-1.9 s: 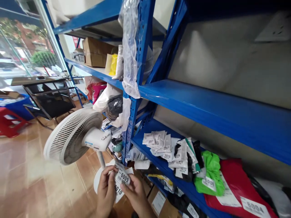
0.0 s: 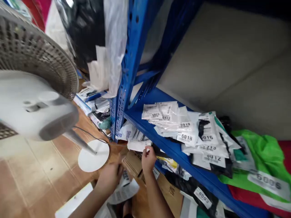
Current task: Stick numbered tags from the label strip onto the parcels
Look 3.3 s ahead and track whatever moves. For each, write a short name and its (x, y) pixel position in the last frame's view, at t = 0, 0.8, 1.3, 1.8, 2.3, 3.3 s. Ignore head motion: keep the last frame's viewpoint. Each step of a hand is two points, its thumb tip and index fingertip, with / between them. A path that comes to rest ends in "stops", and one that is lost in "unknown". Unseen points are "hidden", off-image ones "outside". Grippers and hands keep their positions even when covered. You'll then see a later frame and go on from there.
left hand: (121, 164)/(126, 156) (134, 144)/(138, 134) (134, 145)/(138, 135) (134, 147)/(137, 136) (135, 148)/(138, 137) (126, 179)/(119, 165)
right hand: (146, 149)/(145, 148) (148, 151)/(148, 151) (147, 150)/(148, 151) (146, 150)/(148, 151) (147, 150)/(147, 152) (135, 173)/(139, 168)

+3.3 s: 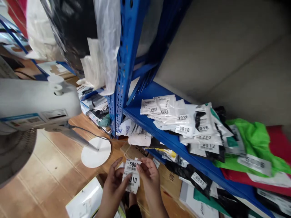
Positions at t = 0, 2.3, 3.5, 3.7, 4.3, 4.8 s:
strip of numbered labels: (132, 176) (128, 167) (130, 144) (125, 148) (133, 156) (137, 160)
light grey mailer: hidden hidden (146, 138) (145, 139) (137, 138) (137, 138)
left hand: (129, 171)/(122, 159) (128, 170)/(129, 160) (129, 142)/(131, 128) (128, 143)/(132, 128) (136, 147)/(135, 149) (140, 145)/(136, 152)
right hand: (137, 165)/(141, 161) (144, 129)/(139, 136) (138, 143)/(139, 147) (136, 143)/(137, 145) (137, 148)/(137, 144) (142, 143)/(141, 143)

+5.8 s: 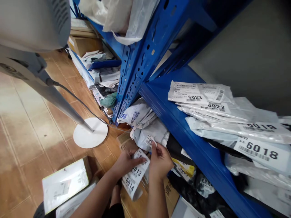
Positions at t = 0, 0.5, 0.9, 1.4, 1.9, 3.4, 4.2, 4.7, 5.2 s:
strip of numbered labels: (135, 174) (125, 171) (129, 155) (133, 153) (138, 147) (138, 145) (134, 146) (139, 146) (135, 151)
light grey mailer: (154, 133) (154, 133) (146, 145) (148, 148) (164, 138) stops
left hand: (147, 158)/(141, 161) (133, 151)/(133, 157) (137, 139)/(138, 139) (143, 141)/(142, 141) (145, 130)/(144, 134) (143, 125)/(141, 133) (146, 129)/(142, 132) (145, 126)/(140, 135) (139, 133)/(131, 142)
right hand: (154, 142)/(155, 143) (159, 146)/(164, 155) (146, 125)/(143, 119) (147, 129)/(147, 130) (145, 129)/(146, 129) (147, 125)/(146, 126) (147, 124)/(147, 126) (146, 124)/(145, 124) (143, 126)/(144, 125)

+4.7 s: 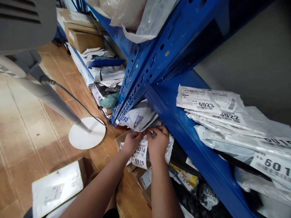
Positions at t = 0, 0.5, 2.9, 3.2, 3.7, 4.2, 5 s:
strip of numbered labels: (140, 153) (137, 158) (134, 157) (133, 154) (135, 147) (137, 147) (138, 145)
light grey mailer: (169, 148) (169, 148) (169, 148) (169, 148) (169, 148) (156, 157) (145, 147)
left hand: (148, 132)/(142, 140) (141, 139)/(133, 148) (144, 130)/(139, 136) (140, 142)/(127, 148) (138, 134)/(137, 125) (139, 138)/(135, 127) (143, 130)/(137, 131)
right hand: (149, 129)/(148, 129) (146, 130)/(146, 130) (147, 131)/(145, 132) (147, 131)/(145, 132) (149, 129)/(144, 122) (148, 130)/(144, 123) (145, 127)/(143, 131)

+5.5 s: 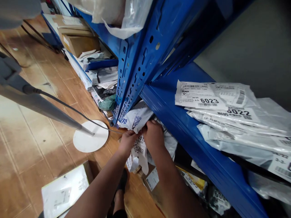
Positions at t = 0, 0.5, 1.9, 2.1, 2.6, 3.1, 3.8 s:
strip of numbered labels: (139, 151) (135, 151) (137, 136) stops
left hand: (145, 130)/(143, 131) (137, 136)/(130, 146) (141, 123)/(140, 127) (142, 122)/(138, 128) (141, 123)/(137, 130) (141, 125)/(135, 133) (139, 131)/(135, 137)
right hand: (146, 127)/(143, 126) (148, 126)/(146, 122) (145, 125)/(146, 127) (145, 123)/(147, 120) (144, 124)/(144, 125) (146, 122)/(146, 125) (147, 121)/(147, 124)

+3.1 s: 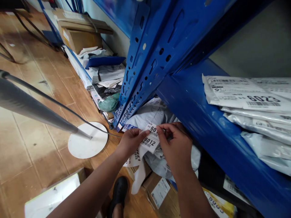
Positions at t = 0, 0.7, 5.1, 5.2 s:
strip of numbered labels: (147, 144) (147, 146) outside outside
left hand: (152, 131)/(144, 140) (150, 139)/(143, 146) outside outside
right hand: (159, 127)/(159, 130) (160, 125)/(159, 129) outside outside

